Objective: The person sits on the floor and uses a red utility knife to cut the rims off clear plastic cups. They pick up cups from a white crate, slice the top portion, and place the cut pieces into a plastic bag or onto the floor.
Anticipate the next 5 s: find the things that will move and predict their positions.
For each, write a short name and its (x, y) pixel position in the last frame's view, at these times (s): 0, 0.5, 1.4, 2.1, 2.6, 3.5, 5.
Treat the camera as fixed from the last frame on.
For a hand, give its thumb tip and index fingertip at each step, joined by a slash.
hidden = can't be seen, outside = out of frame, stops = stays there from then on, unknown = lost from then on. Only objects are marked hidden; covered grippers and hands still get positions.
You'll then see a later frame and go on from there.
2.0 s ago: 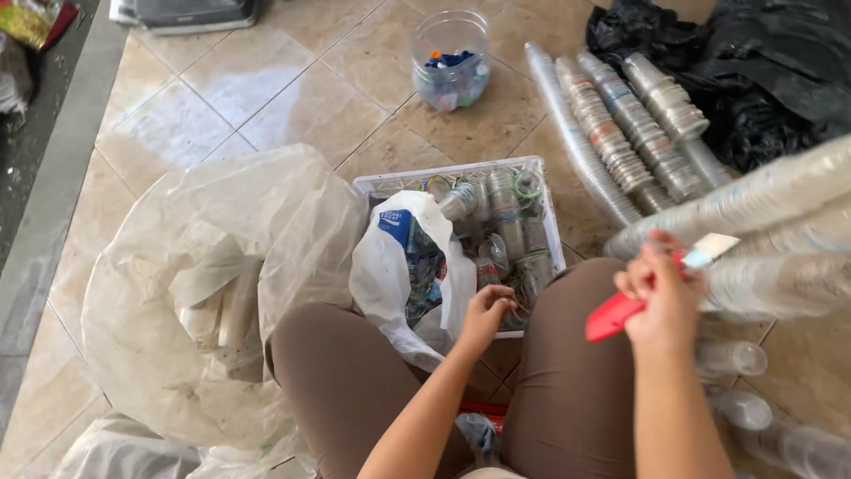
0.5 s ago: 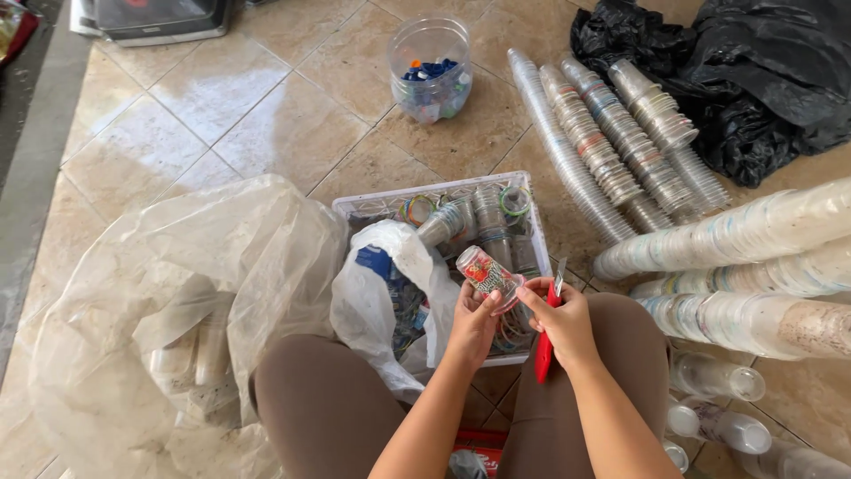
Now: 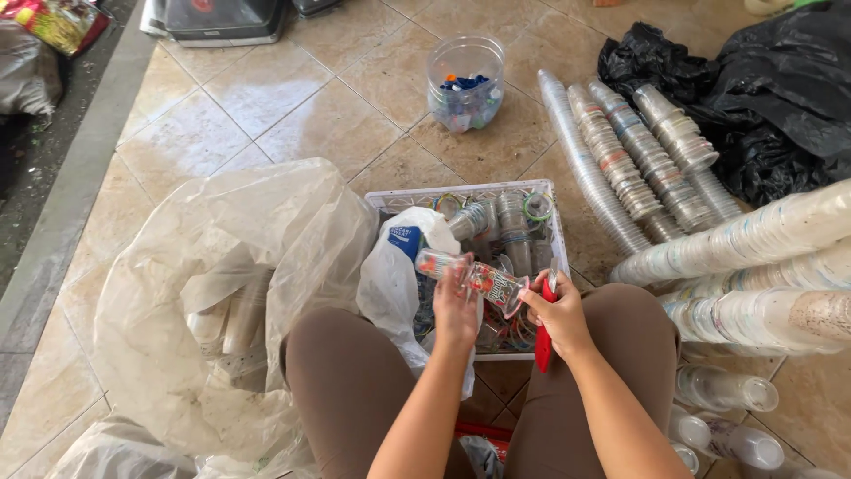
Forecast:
red utility knife: (545, 326) (547, 333) (521, 327) (518, 316) (520, 309) (529, 338) outside
printed plastic cup with red rim: (463, 274) (450, 303) (472, 282) (465, 274) (475, 274) (483, 295) (630, 420)
left hand: (447, 265)/(450, 269) (421, 293)/(452, 291) (453, 279)/(458, 266) (441, 282)/(447, 277) (453, 284)/(446, 271) (447, 299)/(449, 275) (381, 246)/(379, 236)
right hand: (519, 294)/(537, 286) (516, 293)/(522, 287) (498, 287)/(501, 277) (490, 284)/(497, 280) (503, 279)/(503, 266) (523, 307)/(515, 270) (639, 433)/(653, 413)

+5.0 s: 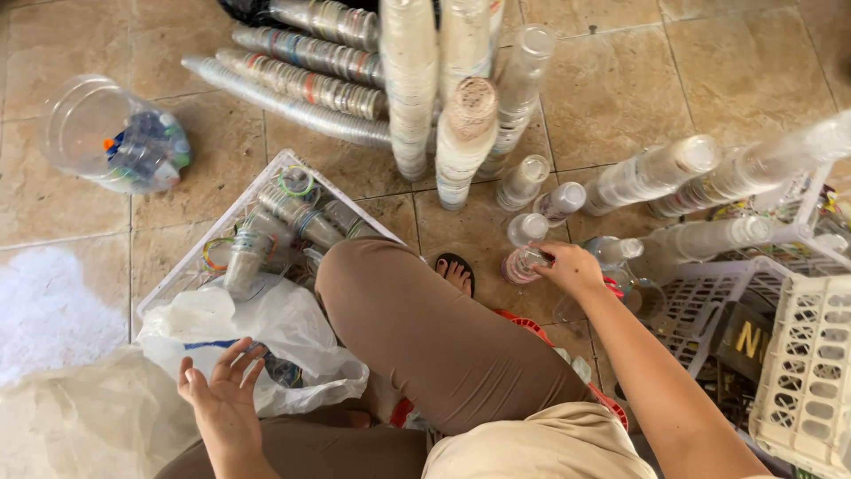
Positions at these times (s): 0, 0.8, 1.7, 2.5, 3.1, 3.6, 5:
red utility knife: (610, 286) (592, 316) (548, 321) (469, 305) (378, 287) (410, 295) (379, 341)
printed plastic cup with red rim: (524, 265) (532, 264) (527, 262) (504, 279) stops
printed plastic cup with red rim: hidden hidden hidden hidden (314, 291) (374, 264) (300, 349)
left hand: (188, 371)/(186, 357) (243, 359)/(242, 335) (249, 353)/(253, 332) (235, 374)/(230, 353) (330, 354)/(334, 326) (199, 406)/(199, 378) (327, 363)/(264, 331)
right hand: (535, 268)/(532, 245) (557, 264)/(589, 253) (518, 274)/(537, 253) (529, 273)/(542, 254) (337, 275)/(336, 253) (382, 263)/(383, 266) (342, 344)/(339, 324)

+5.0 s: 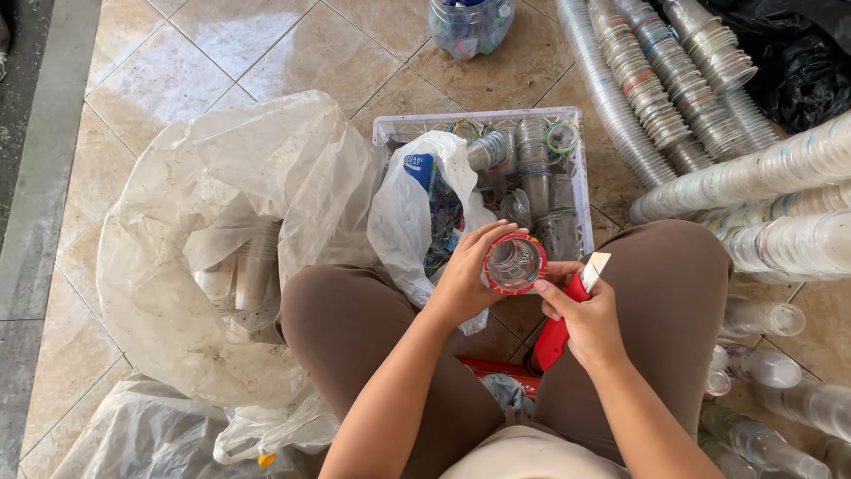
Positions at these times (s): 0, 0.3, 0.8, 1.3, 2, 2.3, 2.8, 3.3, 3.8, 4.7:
red utility knife: (568, 313) (564, 316) (554, 346) (824, 421) (793, 386) (778, 370) (753, 342) (511, 300) (528, 253) (497, 300)
printed plastic cup with red rim: (513, 262) (511, 265) (506, 288) (778, 345) (682, 370) (667, 370) (680, 378) (696, 388) (714, 399) (714, 399)
clear cup with pink and green rim: hidden hidden hidden hidden hidden hidden hidden hidden (501, 189) (460, 231)
left hand: (520, 290)/(513, 226) (524, 289)/(505, 225) (529, 334)/(509, 238) (465, 266)/(421, 173) (480, 263)/(420, 182) (480, 259)/(439, 181) (465, 239)/(467, 214) (428, 239)/(425, 218) (473, 238)/(453, 213) (474, 225)/(447, 222)
right hand: (536, 287)/(543, 271) (531, 288)/(541, 272) (544, 292)/(521, 287) (823, 362)/(809, 358) (687, 389)/(704, 379) (675, 396)/(691, 379) (773, 306)/(757, 274) (504, 268)/(503, 272) (518, 217)/(525, 191) (496, 270)/(502, 263)

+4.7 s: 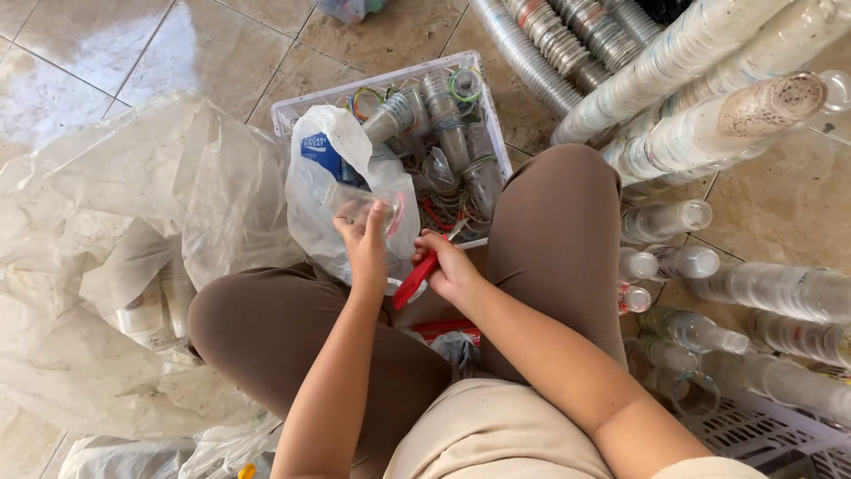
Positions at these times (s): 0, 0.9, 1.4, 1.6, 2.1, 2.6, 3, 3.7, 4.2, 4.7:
red utility knife: (424, 269) (455, 252) (433, 261) (408, 243) (405, 259) (408, 256) (414, 257) (409, 256) (422, 254) (415, 253)
clear cup with pink and green rim: (364, 210) (407, 229) (367, 231) (363, 225) (363, 222) (370, 219) (377, 217) (376, 218) (366, 218) (365, 215)
left hand: (374, 202)/(352, 204) (384, 206)/(405, 213) (340, 212)/(355, 215) (351, 204)/(361, 212) (371, 204)/(353, 208) (387, 204)/(359, 200) (385, 201)/(368, 203) (381, 204)/(360, 198) (362, 201)/(351, 195) (364, 201)/(347, 193)
right hand: (416, 240)/(422, 231) (426, 230)/(433, 218) (419, 235)/(423, 215) (398, 250)/(394, 223) (394, 265)/(391, 247) (397, 259)/(393, 242) (401, 259)/(400, 247) (400, 261)/(397, 244) (412, 259)/(410, 241) (406, 260)/(403, 243)

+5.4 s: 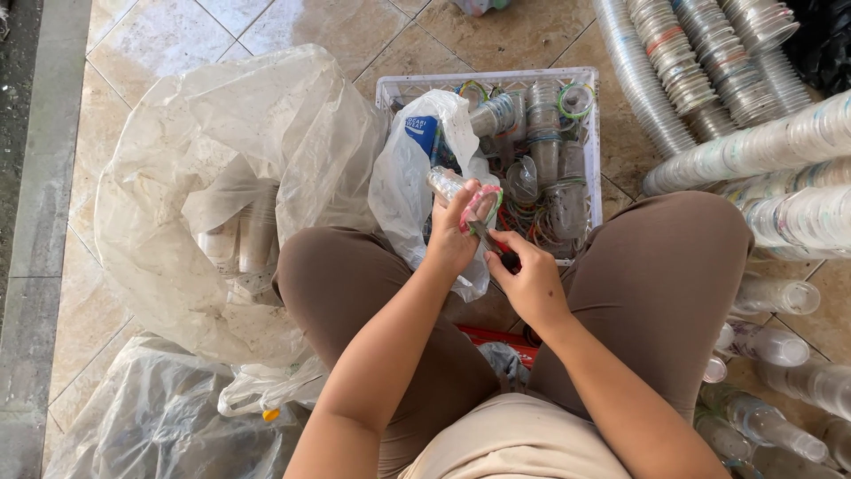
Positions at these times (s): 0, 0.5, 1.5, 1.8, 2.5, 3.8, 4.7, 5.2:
red utility knife: (501, 247) (498, 246) (511, 258) (508, 259) (505, 253) (516, 274) (515, 252) (496, 264)
clear cup with pink and green rim: (464, 197) (466, 197) (474, 201) (470, 200) (472, 204) (467, 214) (468, 214) (455, 209)
left hand: (472, 182)/(453, 171) (476, 182)/(455, 168) (487, 190)/(459, 173) (476, 189)/(457, 178) (484, 189)/(454, 178) (501, 205)/(439, 184) (460, 203)/(462, 184) (466, 199)/(440, 187)
right hand: (488, 251)/(489, 232) (487, 250)/(490, 231) (501, 261)/(502, 249) (498, 261)/(500, 247) (496, 257)/(498, 243) (493, 251)/(490, 259) (515, 262)/(517, 249) (489, 267)/(496, 260)

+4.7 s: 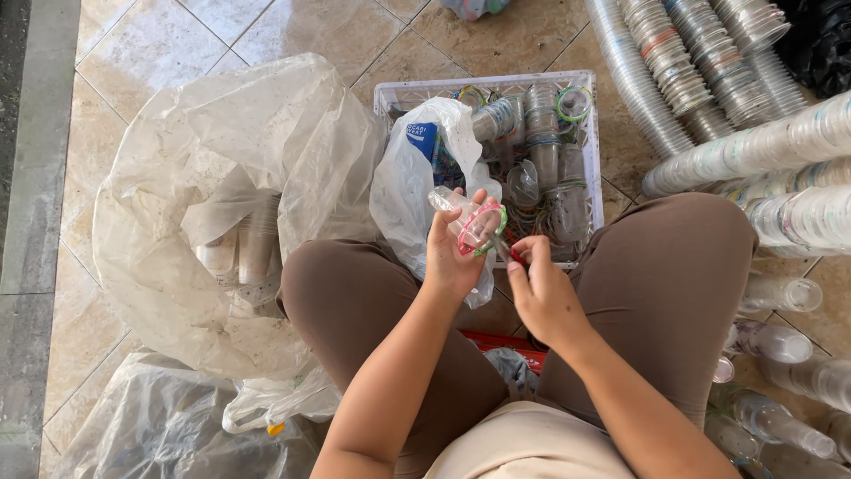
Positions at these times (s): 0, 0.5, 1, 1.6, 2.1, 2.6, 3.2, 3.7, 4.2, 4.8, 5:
red utility knife: (515, 257) (496, 268) (497, 272) (512, 303) (515, 305) (521, 302) (525, 284) (523, 276) (544, 281) (552, 266) (550, 269)
clear cup with pink and green rim: (467, 220) (453, 215) (445, 208) (446, 208) (453, 212) (460, 212) (484, 215) (482, 219) (511, 223) (531, 238) (524, 239)
left hand: (458, 208)/(460, 189) (464, 204)/(438, 193) (460, 199)/(429, 188) (471, 197)/(429, 188) (478, 199)/(435, 190) (489, 202)/(437, 189) (479, 201)/(475, 189) (492, 205)/(470, 190) (504, 233)/(444, 178) (552, 269)/(516, 195) (545, 258)/(532, 204)
right hand: (515, 266)/(517, 253) (489, 273)/(496, 265) (486, 272)/(492, 267) (490, 266)/(488, 264) (492, 261)/(487, 259) (500, 251)/(491, 251) (492, 258)/(489, 245) (494, 250)/(493, 248) (520, 239)/(521, 234) (523, 262)/(526, 262) (523, 267)/(524, 269)

